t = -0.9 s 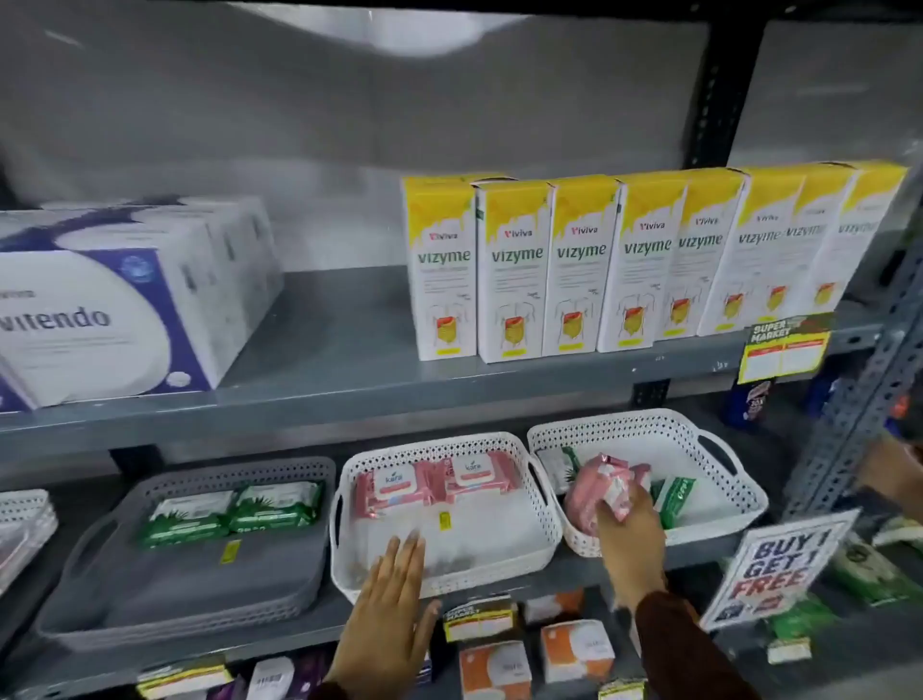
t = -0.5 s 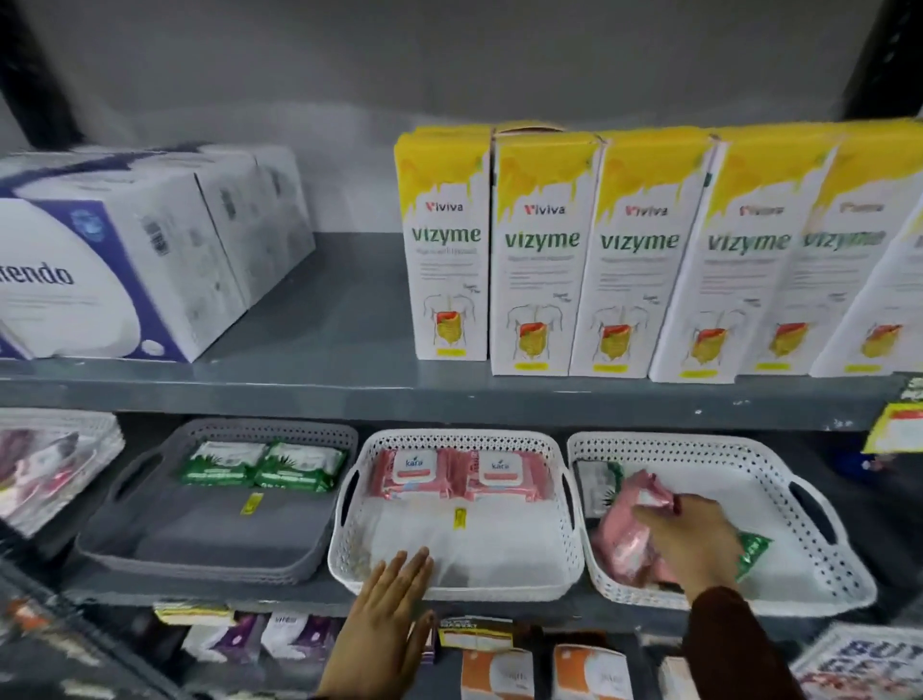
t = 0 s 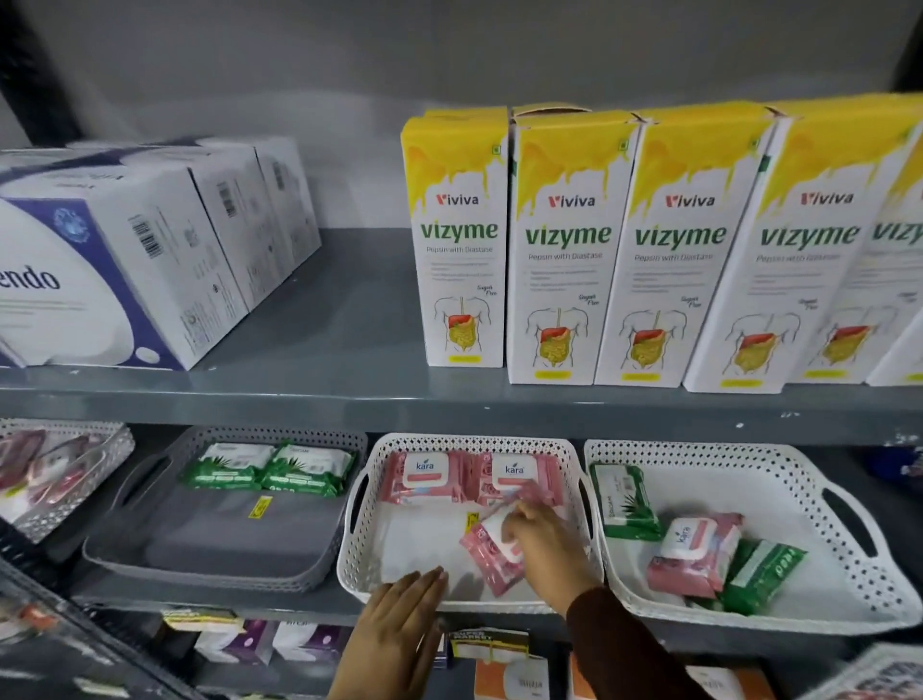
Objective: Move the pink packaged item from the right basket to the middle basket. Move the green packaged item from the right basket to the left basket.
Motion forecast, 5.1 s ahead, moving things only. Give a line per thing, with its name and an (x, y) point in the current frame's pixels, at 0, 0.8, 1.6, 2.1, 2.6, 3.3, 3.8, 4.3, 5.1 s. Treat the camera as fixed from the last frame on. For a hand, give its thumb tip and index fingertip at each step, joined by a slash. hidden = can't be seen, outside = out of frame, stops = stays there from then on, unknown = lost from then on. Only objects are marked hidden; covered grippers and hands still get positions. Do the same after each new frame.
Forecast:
pink Kara wipes pack: (695, 554) (686, 530) (415, 529) stops
green wipes pack: (761, 574) (761, 574) (761, 574) (730, 571) (479, 483) (284, 504) (295, 507) stops
green wipes pack: (625, 499) (625, 499) (625, 499) (625, 499) (625, 499) (625, 499) (611, 485) (642, 454) (204, 491)
left hand: (441, 625)/(447, 586) (483, 630)/(474, 566) (448, 623)/(427, 555) (574, 634)/(552, 570) (351, 600)/(346, 544) (256, 609)/(265, 557) (431, 621)/(425, 564) (331, 595)/(321, 545) (246, 610)/(250, 561)
right hand: (530, 554)/(504, 536) (668, 543)/(719, 533) (544, 500)/(542, 473) (692, 564)/(749, 533) (450, 505)/(487, 458) (324, 503)/(294, 479) (612, 503)/(617, 482) (614, 470)/(635, 476) (255, 470)/(270, 448)

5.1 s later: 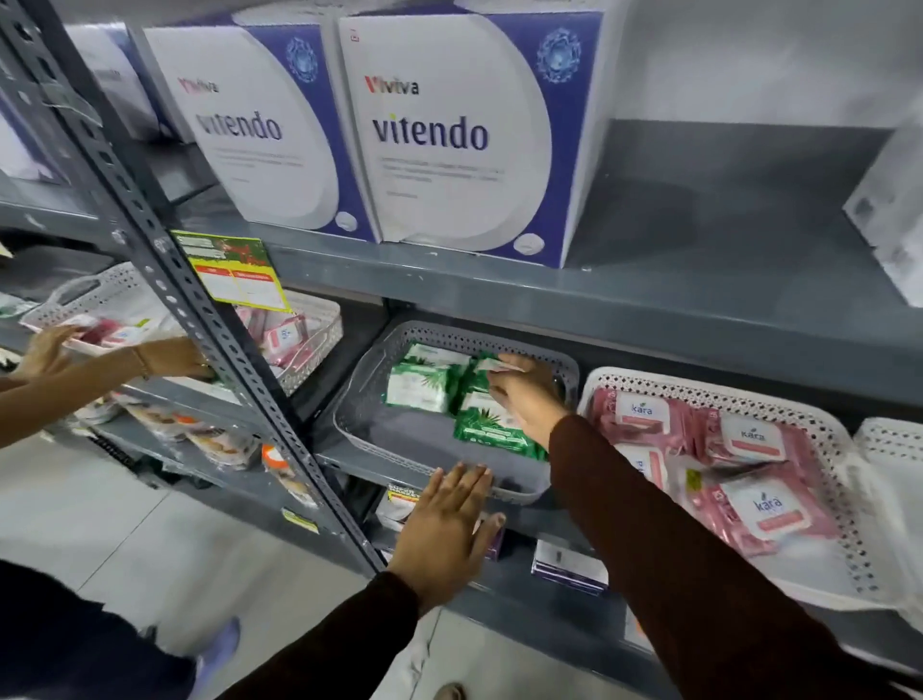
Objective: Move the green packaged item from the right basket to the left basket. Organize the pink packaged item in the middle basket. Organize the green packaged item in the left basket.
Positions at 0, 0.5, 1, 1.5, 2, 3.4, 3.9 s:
pink Kara wipes pack: (764, 509) (750, 513) (753, 511) (753, 507) (751, 502) stops
pink Kara wipes pack: (643, 468) (638, 477) (656, 476) (651, 475) (669, 479) (639, 471) (639, 471)
green wipes pack: (423, 385) (423, 385) (423, 385) (423, 385) (423, 385) (415, 424) (426, 413)
left hand: (497, 516)/(488, 469) (625, 482)/(631, 460) (670, 504)/(662, 445) (650, 495)/(669, 438) (681, 488)/(666, 447) (384, 416)/(439, 401) (421, 424)/(429, 378)
right hand: (487, 382)/(494, 362) (809, 542)/(761, 489) (768, 537)/(760, 484) (735, 519)/(733, 464) (730, 482)/(742, 441) (509, 438)/(476, 400) (493, 447)/(473, 403)

